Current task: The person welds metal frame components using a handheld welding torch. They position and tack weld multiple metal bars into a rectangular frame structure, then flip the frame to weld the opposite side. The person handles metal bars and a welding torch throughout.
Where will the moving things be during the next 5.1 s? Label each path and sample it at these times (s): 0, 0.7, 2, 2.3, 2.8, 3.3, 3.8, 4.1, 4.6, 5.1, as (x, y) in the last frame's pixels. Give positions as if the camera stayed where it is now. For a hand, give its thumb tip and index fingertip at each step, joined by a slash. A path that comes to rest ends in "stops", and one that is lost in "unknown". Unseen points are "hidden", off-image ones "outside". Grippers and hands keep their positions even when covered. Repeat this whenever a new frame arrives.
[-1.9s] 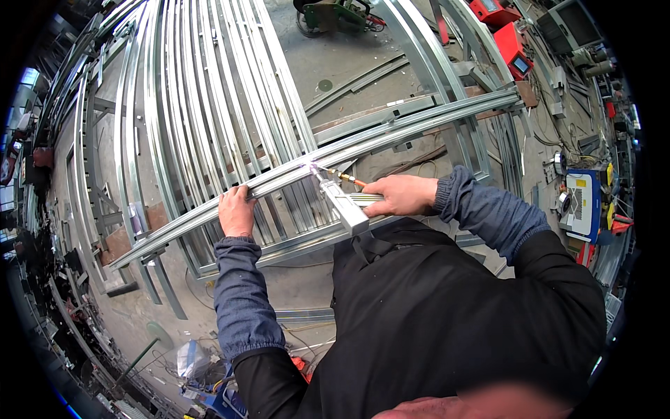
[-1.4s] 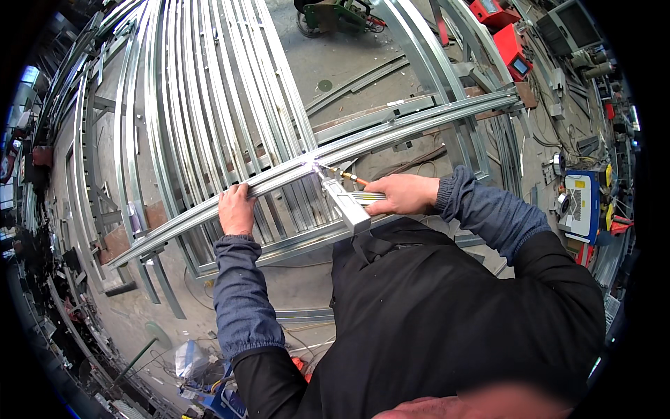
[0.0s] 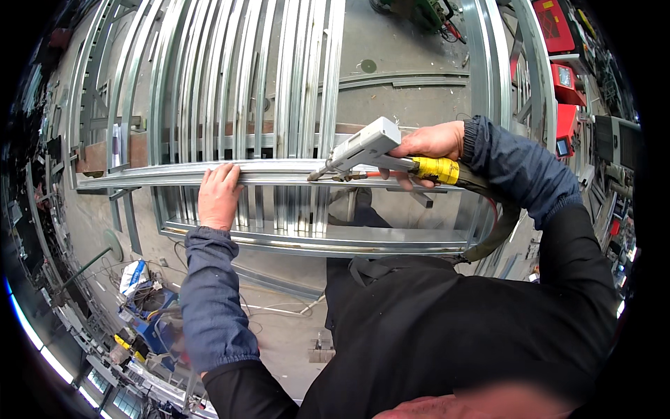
handheld welding torch with yellow-taped grip: (368, 150) (371, 151) (380, 155) (404, 170) (224, 245) (192, 229) stops
left hand: (240, 188)/(237, 165) (237, 190)/(235, 167) (239, 185)/(235, 165) (243, 182)/(240, 162) (170, 180)/(162, 162) (173, 181)/(167, 163) (173, 180)/(167, 163) (173, 181)/(166, 164) (174, 181)/(157, 153) (182, 211)/(166, 196)
right hand: (387, 150)/(382, 176) (388, 153)/(386, 179) (402, 156)/(393, 182) (430, 182)/(410, 203) (234, 265)/(242, 237) (197, 245)/(215, 225) (197, 242)/(215, 223) (199, 243)/(218, 224) stops

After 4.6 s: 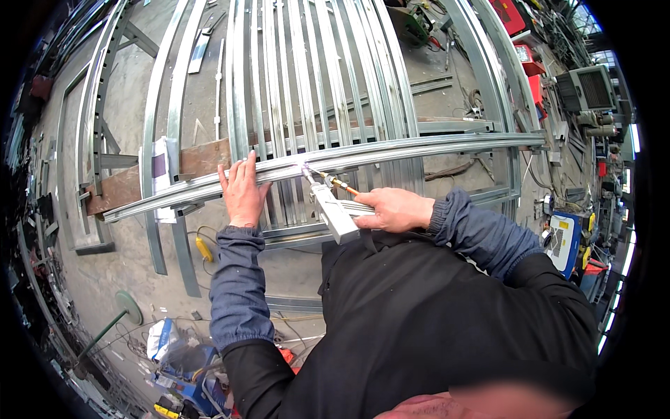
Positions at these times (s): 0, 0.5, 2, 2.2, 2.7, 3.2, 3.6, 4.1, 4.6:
handheld welding torch with yellow-taped grip: (336, 214) (338, 215) (382, 131) (356, 136) (345, 131) (345, 130) (348, 131) (351, 131) (372, 109)
left hand: (268, 184)/(252, 151) (284, 216)/(268, 199) (304, 205)/(281, 180) (311, 217)/(287, 194) (350, 205)/(329, 184) (360, 208)/(349, 181) (359, 211)/(348, 183) (358, 215)/(348, 183) (316, 218)/(303, 199)
right hand: (356, 223)/(362, 208) (359, 224)/(362, 207) (406, 132)/(399, 153) (373, 132)/(374, 151) (360, 128)/(362, 150) (359, 125)/(366, 148) (362, 126)/(368, 148) (367, 128)/(373, 150) (394, 110)/(382, 133)

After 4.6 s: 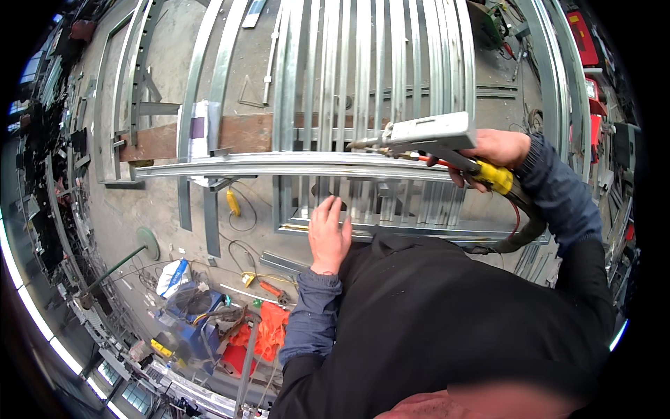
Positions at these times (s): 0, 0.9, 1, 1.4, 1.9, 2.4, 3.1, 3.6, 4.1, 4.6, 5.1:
handheld welding torch with yellow-taped grip: (431, 136) (241, 223) (239, 220) (237, 218) (237, 218) (239, 218) (244, 218) (250, 220) (257, 152) (259, 141) (263, 139)
left hand: (347, 218)/(339, 198) (198, 177)/(192, 159) (198, 176)/(193, 159) (199, 175)/(194, 161) (199, 174)/(194, 161) (199, 175)/(194, 161) (198, 175)/(194, 160) (199, 175)/(194, 159) (198, 177)/(193, 161) stops
right hand: (454, 146)/(435, 164) (252, 238)/(270, 218) (250, 235)/(269, 216) (246, 231)/(267, 214) (247, 233)/(267, 216) (248, 233)/(269, 217) (254, 235)/(273, 217) (259, 233)/(270, 208) (261, 155)/(276, 168) (265, 141)/(276, 160) (269, 135)/(280, 158)

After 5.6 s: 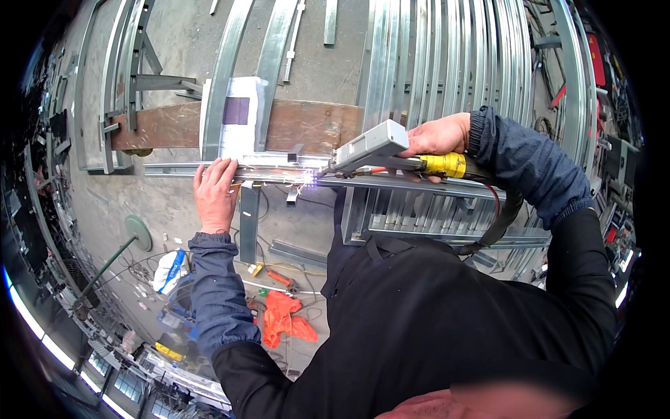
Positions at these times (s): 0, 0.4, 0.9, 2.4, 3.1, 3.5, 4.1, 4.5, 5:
handheld welding torch with yellow-taped grip: (376, 149) (381, 151) (392, 153) (165, 215) (173, 214) (174, 215) (179, 214) stops
left hand: (236, 182)/(235, 159) (238, 181)/(235, 159) (239, 178)/(234, 157) (274, 169)/(261, 140) (275, 169)/(261, 143) (275, 168)/(260, 143) (269, 170)/(253, 146) (271, 171)/(255, 141) (269, 170)/(252, 147)
right hand: (391, 148)/(391, 174) (397, 151)/(395, 175) (414, 159)/(411, 181) (173, 227)/(190, 205) (182, 227)/(198, 203) (184, 229)/(200, 206) (189, 227)/(206, 205) (189, 229)/(207, 207) (194, 230)/(201, 203)

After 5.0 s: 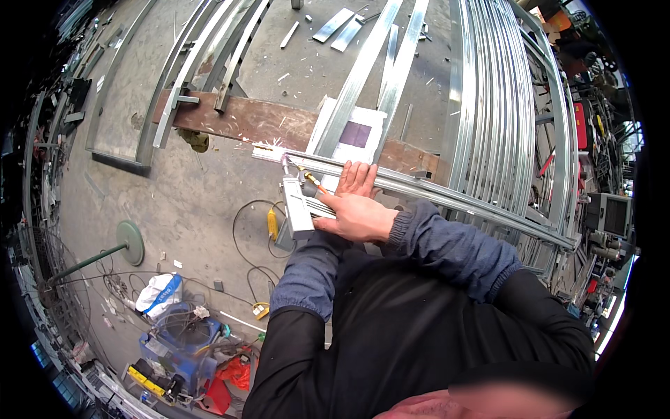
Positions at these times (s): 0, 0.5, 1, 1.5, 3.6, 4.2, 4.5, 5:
handheld welding torch with yellow-taped grip: (299, 207) (332, 126) (318, 126) (321, 127) (386, 104) (534, 192) (532, 245) (566, 329)
left hand: (376, 191)/(373, 166) (380, 193)/(378, 171) (378, 199)/(375, 175) (375, 203)/(375, 177) (370, 191)/(367, 164) (466, 284)/(471, 270) (471, 306)/(478, 296) (481, 304)/(488, 291)
right hand: (319, 224)/(324, 202) (351, 132)/(346, 156) (334, 129)/(331, 157) (334, 130)/(336, 158) (411, 123)/(384, 142) (546, 241)/(541, 205) (494, 309)/(503, 280) (529, 329)/(532, 322)

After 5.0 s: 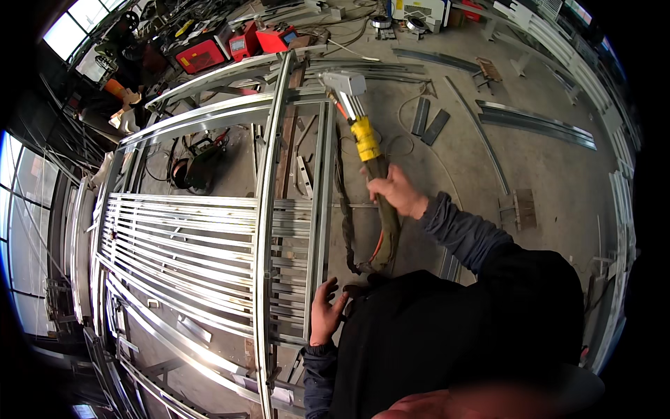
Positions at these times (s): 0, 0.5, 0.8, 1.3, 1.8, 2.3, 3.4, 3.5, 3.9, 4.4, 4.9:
handheld welding torch with yellow-taped grip: (347, 92) (298, 82) (290, 104) (296, 163) (295, 168) (295, 168) (290, 164) (290, 164) hidden hidden hidden
long grooved metal bar: (263, 236) (263, 236) (263, 236) (263, 236) (263, 236) (277, 251) (272, 251) (267, 251) (238, 218) (219, 206) (211, 215)
left hand: (345, 295)/(333, 280) (272, 260)/(254, 251) (278, 242)/(251, 231) (277, 244)/(260, 238) (278, 242)/(262, 237) (275, 241)/(263, 237) (267, 241)/(249, 233) (262, 240)/(243, 230) (233, 201)/(220, 195) (219, 193)/(210, 191) (213, 200)/(198, 194)
right hand: (372, 185)/(363, 175) (392, 85)/(382, 79) (355, 93)/(347, 93) (322, 142)/(321, 143) (324, 144)/(323, 145) (321, 140)/(318, 139) (317, 137)/(312, 134) (312, 143)/(307, 139) (288, 200)/(284, 202) (308, 158)/(301, 156) (297, 81)/(286, 78)

